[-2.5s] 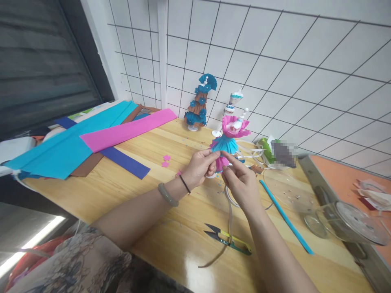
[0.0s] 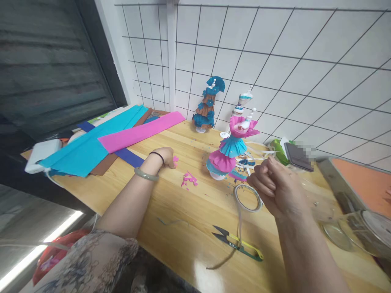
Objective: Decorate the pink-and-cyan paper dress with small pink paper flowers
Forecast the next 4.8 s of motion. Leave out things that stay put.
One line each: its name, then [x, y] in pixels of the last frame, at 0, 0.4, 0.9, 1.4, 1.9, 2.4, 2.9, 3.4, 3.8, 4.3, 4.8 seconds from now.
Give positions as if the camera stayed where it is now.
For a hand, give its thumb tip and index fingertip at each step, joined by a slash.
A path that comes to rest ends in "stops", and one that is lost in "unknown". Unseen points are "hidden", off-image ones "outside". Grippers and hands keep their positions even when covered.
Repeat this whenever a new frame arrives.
small pink paper flower: [175, 165] [183, 164] [212, 178] [223, 174] [238, 169] [237, 165] [238, 155] [240, 153] [235, 155] [231, 151] [232, 151]
left hand: [174, 170]/[170, 165] [181, 171]/[181, 167] [212, 188]/[209, 182] [222, 175]/[221, 165] [231, 173]/[236, 166] [222, 153]/[217, 152] [228, 154]/[228, 161] [231, 154]/[227, 159] [230, 155]/[228, 159] stops
right hand: [268, 157]/[263, 174] [245, 163]/[241, 178] [211, 181]/[212, 186] [224, 176]/[223, 178] [243, 165]/[237, 159] [242, 167]/[243, 153] [241, 160]/[244, 150] [244, 156]/[244, 154] [239, 156]/[239, 156] [235, 151]/[235, 153] [234, 150]/[233, 153]

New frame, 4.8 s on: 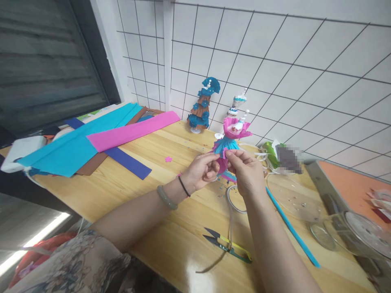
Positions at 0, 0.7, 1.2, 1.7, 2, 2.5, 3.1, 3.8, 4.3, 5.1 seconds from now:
left hand: [220, 156]/[218, 161] [221, 156]/[219, 161] [217, 150]/[216, 166] [221, 157]/[220, 160] [219, 156]/[215, 162] [201, 145]/[203, 151] [190, 139]/[188, 150] [165, 140]/[168, 149] [176, 149]/[172, 159] [176, 150]/[173, 161]
right hand: [227, 152]/[226, 154] [226, 152]/[226, 154] [226, 152]/[233, 151] [226, 153]/[232, 155] [244, 148]/[242, 159] [263, 146]/[263, 160] [278, 144]/[270, 159] [279, 146]/[266, 160] [258, 116]/[258, 105] [246, 117]/[247, 116]

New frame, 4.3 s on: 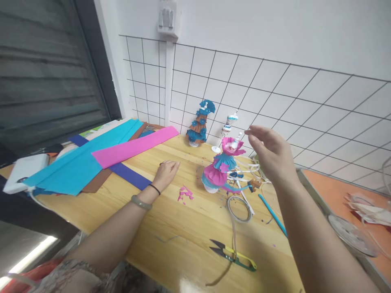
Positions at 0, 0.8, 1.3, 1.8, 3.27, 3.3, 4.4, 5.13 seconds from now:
left hand: [179, 164]/[176, 173] [179, 165]/[176, 174] [180, 165]/[179, 174] [180, 166]/[177, 174] [170, 158]/[172, 163] [170, 158]/[172, 163] [173, 174]/[170, 173] [173, 172]/[169, 161]
right hand: [250, 139]/[249, 129] [241, 138]/[241, 137] [223, 154]/[237, 131] [224, 151]/[238, 133] [240, 139]/[239, 136] [240, 139]/[239, 136] [248, 139]/[246, 129] [265, 188]/[263, 185]

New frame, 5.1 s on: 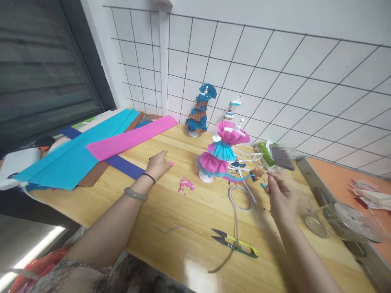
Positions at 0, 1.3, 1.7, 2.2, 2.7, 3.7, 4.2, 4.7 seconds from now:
strip of white double-sided tape: [236, 243] [226, 208] [217, 209] [218, 200] [219, 205] [217, 203] [218, 206] [219, 203]
left hand: [172, 163]/[168, 152] [219, 208]/[219, 204] [213, 215]/[213, 218] [215, 201]/[215, 205] [218, 210]/[216, 212] [216, 206]/[216, 196] [218, 210]/[218, 204] [216, 208]/[214, 205]
right hand: [270, 177]/[267, 174] [231, 211]/[226, 213] [231, 209]/[224, 206] [234, 203]/[234, 204] [221, 209]/[221, 213] [221, 208]/[219, 210] [217, 211]/[218, 212] [218, 212]/[215, 201]

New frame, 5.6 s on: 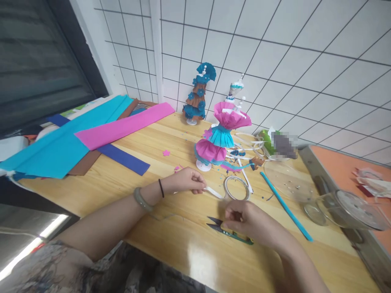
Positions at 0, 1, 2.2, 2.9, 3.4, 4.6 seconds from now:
yellow-handled thread snips: [230, 230] [221, 198] [224, 200] stops
strip of white double-sided tape: [205, 188] [194, 191] [192, 203] [192, 203] [191, 200] hidden
left hand: [208, 188]/[206, 191] [209, 190]/[207, 185] [209, 193]/[215, 187] [210, 194]/[216, 188] [206, 192]/[214, 184] [206, 183]/[206, 186]
right hand: [225, 222]/[231, 224] [212, 202]/[211, 199] [219, 202]/[220, 210] [218, 202]/[221, 212] [216, 204]/[215, 207] [215, 203]/[212, 197]

